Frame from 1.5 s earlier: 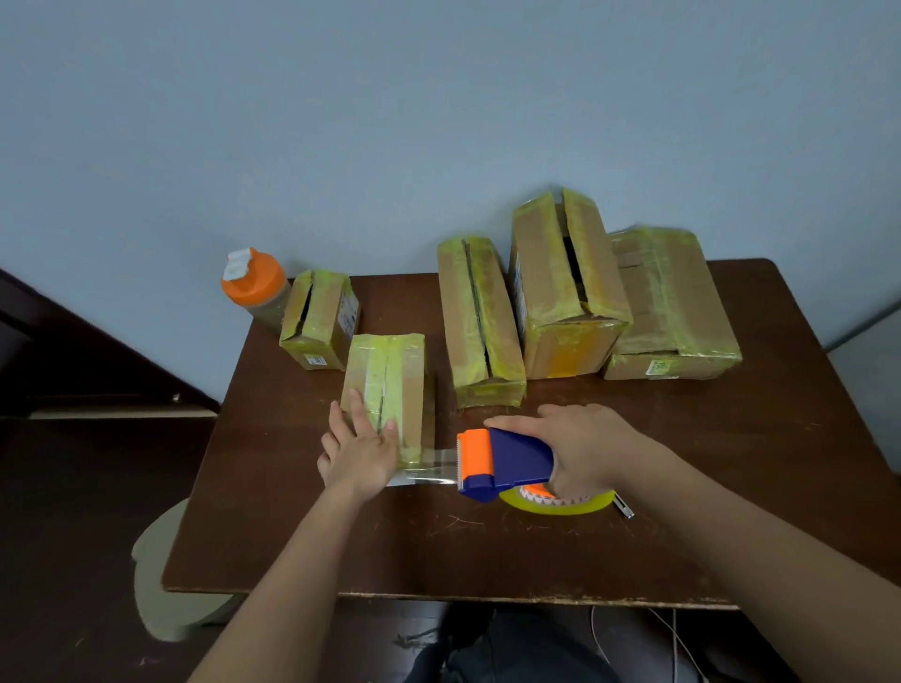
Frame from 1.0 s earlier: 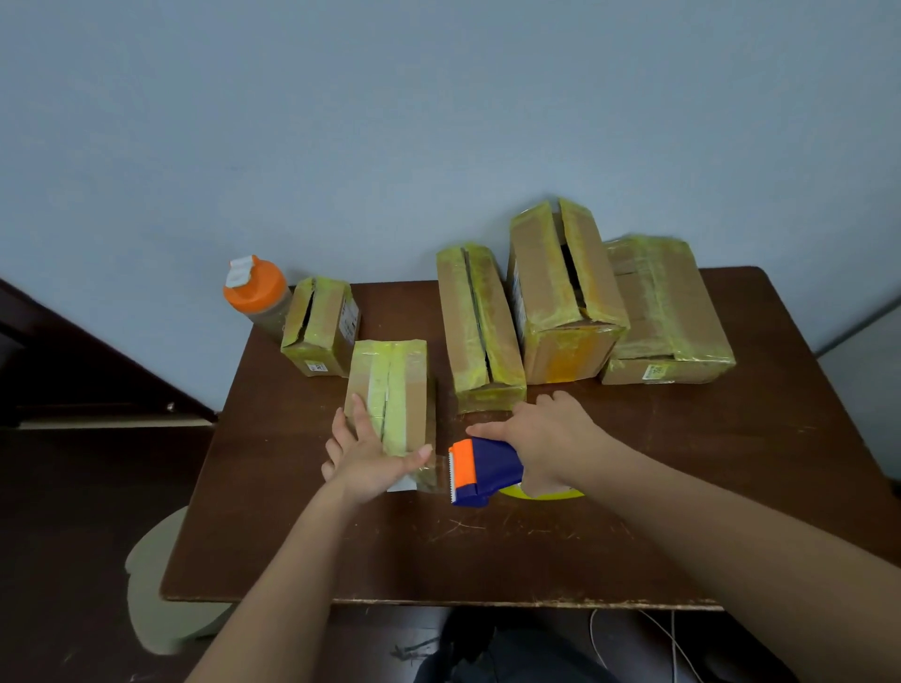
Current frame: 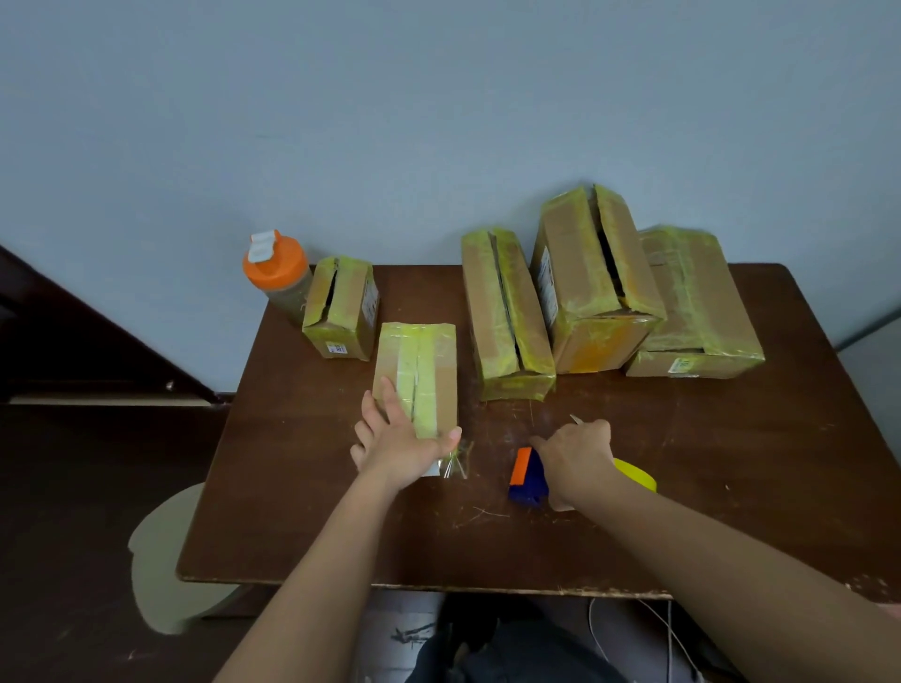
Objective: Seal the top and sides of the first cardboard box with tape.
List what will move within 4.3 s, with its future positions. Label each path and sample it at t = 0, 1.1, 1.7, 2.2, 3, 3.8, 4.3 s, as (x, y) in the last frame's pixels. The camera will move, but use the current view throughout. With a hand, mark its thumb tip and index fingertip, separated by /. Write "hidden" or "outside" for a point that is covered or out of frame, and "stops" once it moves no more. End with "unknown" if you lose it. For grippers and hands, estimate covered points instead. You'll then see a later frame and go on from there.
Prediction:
blue and orange tape dispenser with yellow roll: (549, 480) (594, 479) stops
left hand: (460, 429)/(379, 376) (397, 434)/(374, 391) (405, 470)/(398, 438) (420, 461)/(412, 441) (382, 486)/(416, 444) (408, 462)/(404, 432) (421, 476)/(412, 438)
right hand: (552, 490)/(539, 437) (476, 433)/(481, 417) (454, 458)/(443, 422) (438, 454)/(452, 434) (501, 442)/(457, 427) (460, 447)/(453, 431) (452, 462)/(450, 434)

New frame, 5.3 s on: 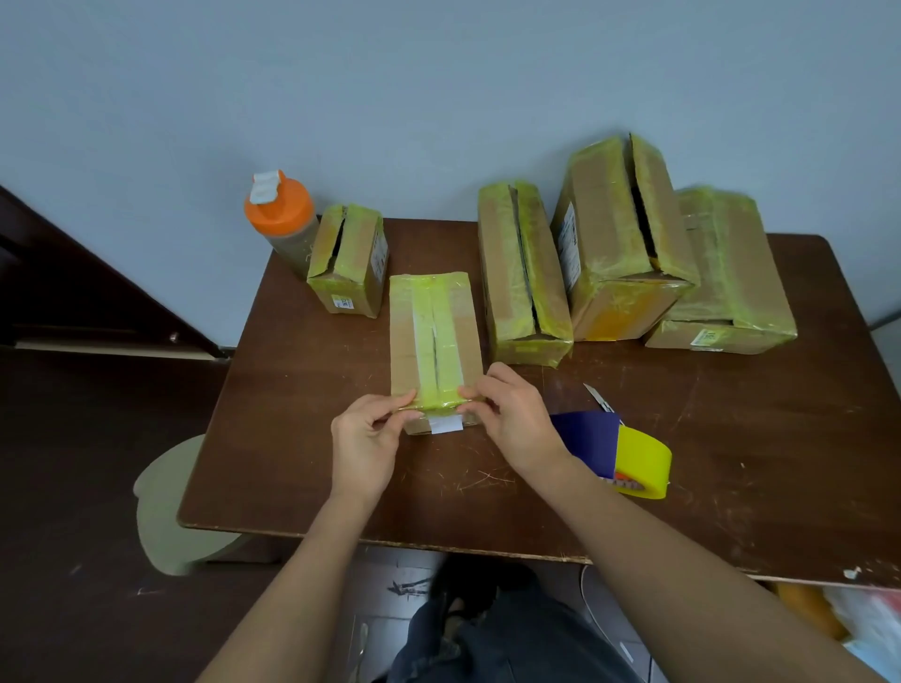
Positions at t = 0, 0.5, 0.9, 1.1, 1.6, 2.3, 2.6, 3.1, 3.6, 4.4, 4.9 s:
medium cardboard box with yellow tape seam: (435, 349) (436, 356) (422, 358) (405, 367) (417, 347) (430, 365) (425, 366) (427, 364) (424, 363) (434, 368) (434, 368)
blue and orange tape dispenser with yellow roll: (608, 451) (608, 451) (608, 451) (608, 451) (608, 451) (608, 451) (608, 451) (608, 451) (578, 455) (592, 430) (564, 388)
left hand: (415, 415)/(411, 389) (390, 417)/(399, 398) (409, 383)/(333, 370) (348, 379)/(293, 350) (348, 357)/(352, 341) (450, 436)/(430, 356) (433, 431)/(423, 361) (388, 458)/(393, 402) (423, 422)/(411, 389) (450, 385)/(466, 383) (460, 355)/(478, 365)
right hand: (461, 403)/(463, 394) (441, 436)/(444, 407) (448, 334)/(475, 284) (459, 336)/(479, 299) (515, 392)/(462, 318) (480, 415)/(459, 378) (470, 420)/(456, 389) (473, 418)/(469, 409) (528, 486)/(540, 403) (585, 420)/(539, 366) (577, 377)/(507, 313)

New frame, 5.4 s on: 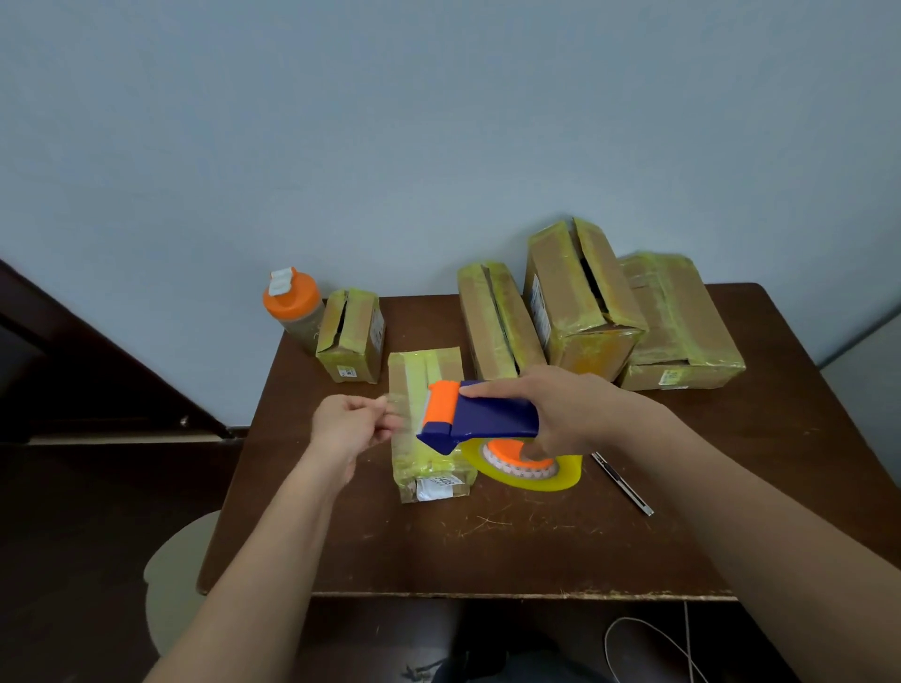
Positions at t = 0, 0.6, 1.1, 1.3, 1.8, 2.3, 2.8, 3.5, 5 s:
medium cardboard box with yellow tape seam: (422, 421) (422, 421) (422, 421) (422, 421) (422, 421) (422, 421) (427, 419) (423, 406) (423, 402)
blue and orange tape dispenser with yellow roll: (501, 428) (540, 458) (563, 445) (565, 445) (566, 444) (546, 450) (534, 459) (516, 467) (540, 480)
left hand: (381, 399)/(392, 410) (356, 454)/(369, 462) (359, 453)/(375, 475) (361, 457)/(377, 477) (364, 457)/(379, 474) (380, 458)/(389, 482) (385, 464)/(391, 476) (409, 452)/(419, 420) (433, 433)/(426, 404)
right hand: (512, 442)/(459, 376) (561, 481)/(498, 409) (580, 444)/(521, 396) (579, 443)/(521, 397) (581, 446)/(522, 398) (563, 455)/(506, 411) (558, 470)/(499, 422) (530, 479)/(478, 426) (543, 491)/(522, 458)

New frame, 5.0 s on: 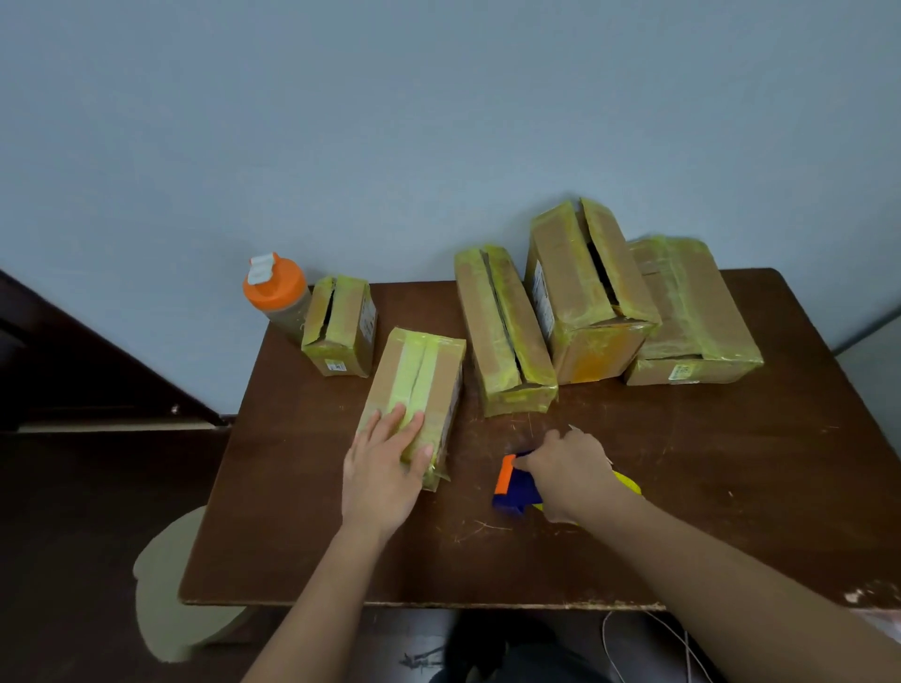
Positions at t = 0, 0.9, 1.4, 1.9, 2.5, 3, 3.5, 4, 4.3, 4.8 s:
medium cardboard box with yellow tape seam: (415, 403) (386, 424) (387, 422) (418, 420) stops
blue and orange tape dispenser with yellow roll: (542, 487) (570, 487) stops
left hand: (426, 437)/(418, 404) (359, 456)/(354, 450) (365, 454)/(365, 461) (399, 462)/(397, 433) (406, 494)/(402, 457) (402, 491)/(390, 453) (400, 495)/(396, 453) (373, 502)/(403, 454) (389, 501)/(402, 454) (396, 494)/(400, 456)
right hand: (545, 498)/(523, 461) (434, 432)/(440, 460) (447, 431)/(442, 447) (433, 426)/(456, 395) (425, 485)/(417, 455) (418, 489)/(415, 463) (455, 476)/(421, 449) (497, 464)/(415, 448) (483, 463)/(420, 446) (460, 480)/(422, 447)

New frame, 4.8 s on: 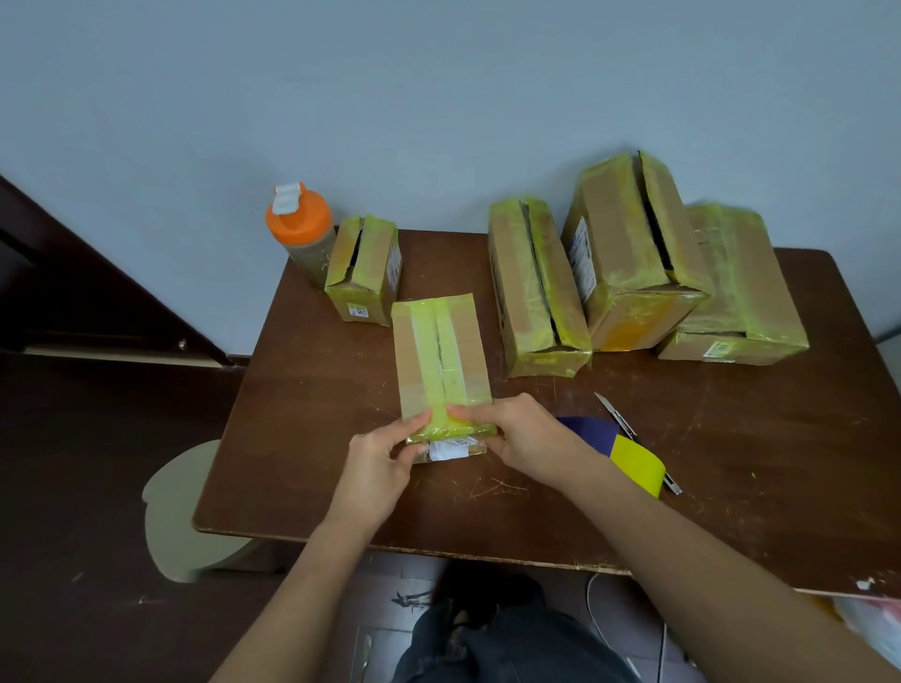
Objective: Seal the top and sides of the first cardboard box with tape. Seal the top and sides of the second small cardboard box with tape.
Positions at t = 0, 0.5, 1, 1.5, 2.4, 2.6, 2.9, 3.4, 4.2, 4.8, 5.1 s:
medium cardboard box with yellow tape seam: (442, 375) (439, 374) (431, 359) (445, 359) (429, 236) (435, 229) (431, 224) (426, 220) (432, 235) stops
smallest cardboard box with yellow tape: (363, 269) (363, 269) (363, 269) (363, 269) (363, 269) (363, 269) (363, 269) (359, 266) (416, 377) (437, 413) (441, 419)
left hand: (420, 446)/(426, 408) (422, 443)/(422, 409) (415, 389)/(406, 379) (420, 369)/(411, 360) (422, 281)/(424, 295) (427, 267)/(434, 283) (429, 287)/(389, 255) (379, 301)/(353, 262) (455, 418)/(457, 420) (445, 433)/(420, 387) (435, 421)/(402, 379)
right hand: (485, 437)/(449, 401) (472, 434)/(447, 399) (449, 386)/(470, 344) (480, 355)/(492, 330) (453, 282)/(469, 249) (460, 279)/(475, 252) (457, 271)/(450, 253) (449, 281)/(435, 276) (476, 379)/(451, 362) (458, 435)/(466, 405) (473, 424)/(463, 389)

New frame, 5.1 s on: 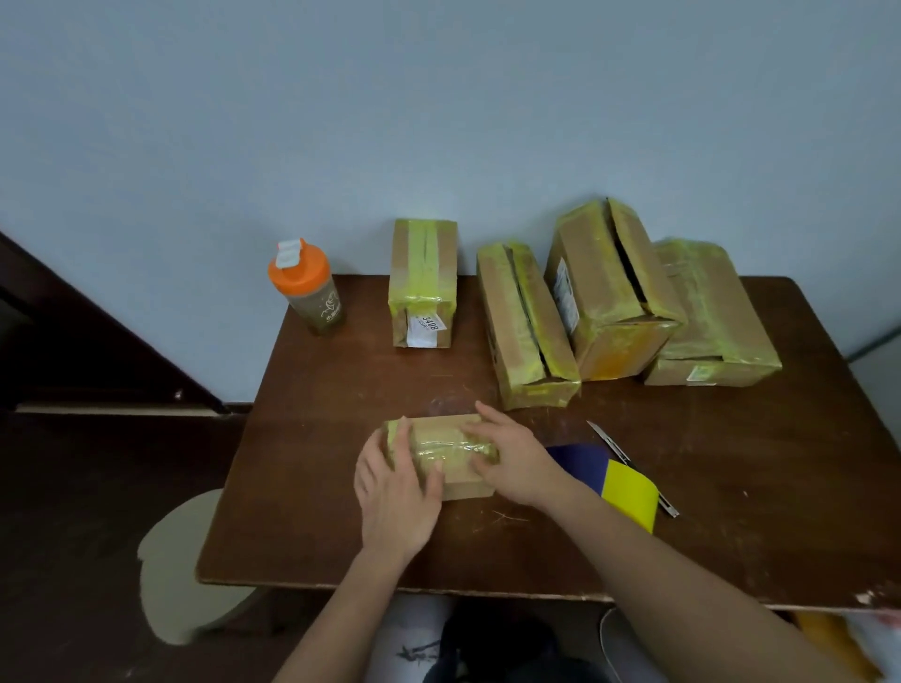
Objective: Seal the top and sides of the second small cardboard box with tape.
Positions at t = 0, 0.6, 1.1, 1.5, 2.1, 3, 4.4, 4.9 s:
blue and orange tape dispenser with yellow roll: (601, 482) (601, 482) (583, 486) (581, 485) (554, 411) (462, 427) (456, 436) (444, 432)
left hand: (436, 457)/(402, 417) (449, 463)/(447, 417) (444, 472)/(464, 429) (442, 466)/(460, 425) (448, 383)/(472, 408) (378, 433)/(385, 413) (367, 446)/(361, 434) (354, 437)/(345, 427)
right hand: (472, 457)/(461, 423) (482, 460)/(454, 420) (558, 515)/(547, 443) (585, 489)/(563, 441) (559, 404)/(504, 352) (487, 424)/(415, 372) (479, 434)/(417, 394) (471, 433)/(411, 386)

